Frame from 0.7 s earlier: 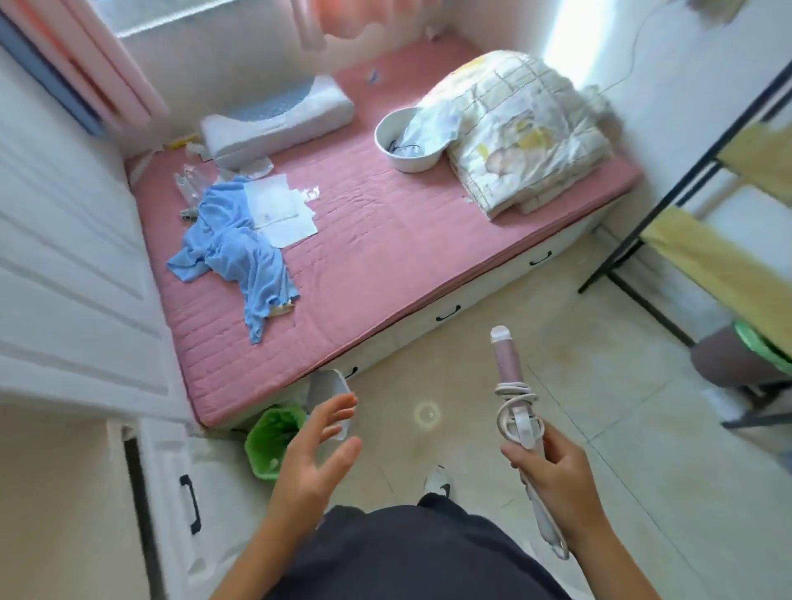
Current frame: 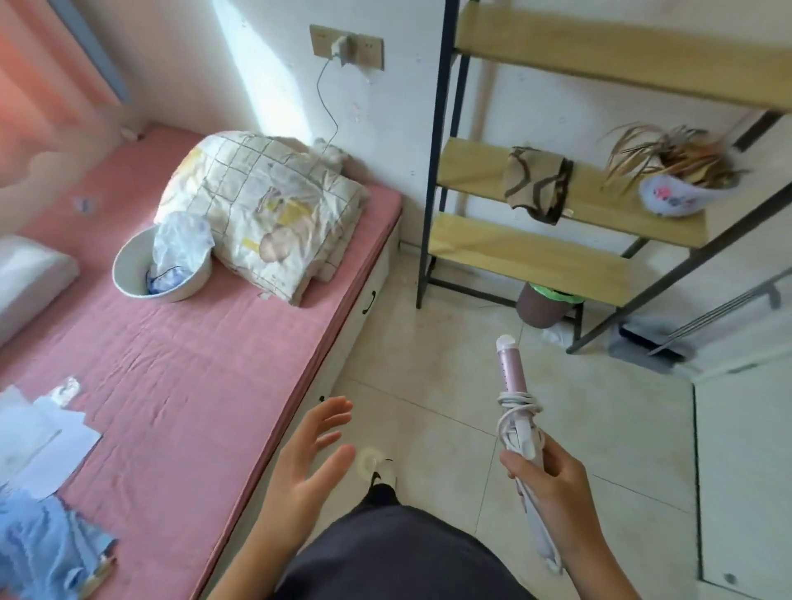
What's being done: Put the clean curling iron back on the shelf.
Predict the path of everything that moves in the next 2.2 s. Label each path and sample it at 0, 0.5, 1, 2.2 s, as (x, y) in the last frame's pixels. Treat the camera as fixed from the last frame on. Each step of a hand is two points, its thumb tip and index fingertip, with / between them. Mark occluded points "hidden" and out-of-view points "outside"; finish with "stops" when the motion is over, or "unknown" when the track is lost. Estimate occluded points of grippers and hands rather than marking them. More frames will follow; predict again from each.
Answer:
pink and white curling iron: (525, 433) (615, 336) (683, 165) (664, 28)
left hand: (354, 440)/(348, 402) (470, 267)/(469, 251) (588, 125)/(581, 120) (584, 56)/(567, 50)
right hand: (500, 457)/(505, 456) (587, 354)/(592, 350) (672, 178)/(665, 173) (690, 22)/outside

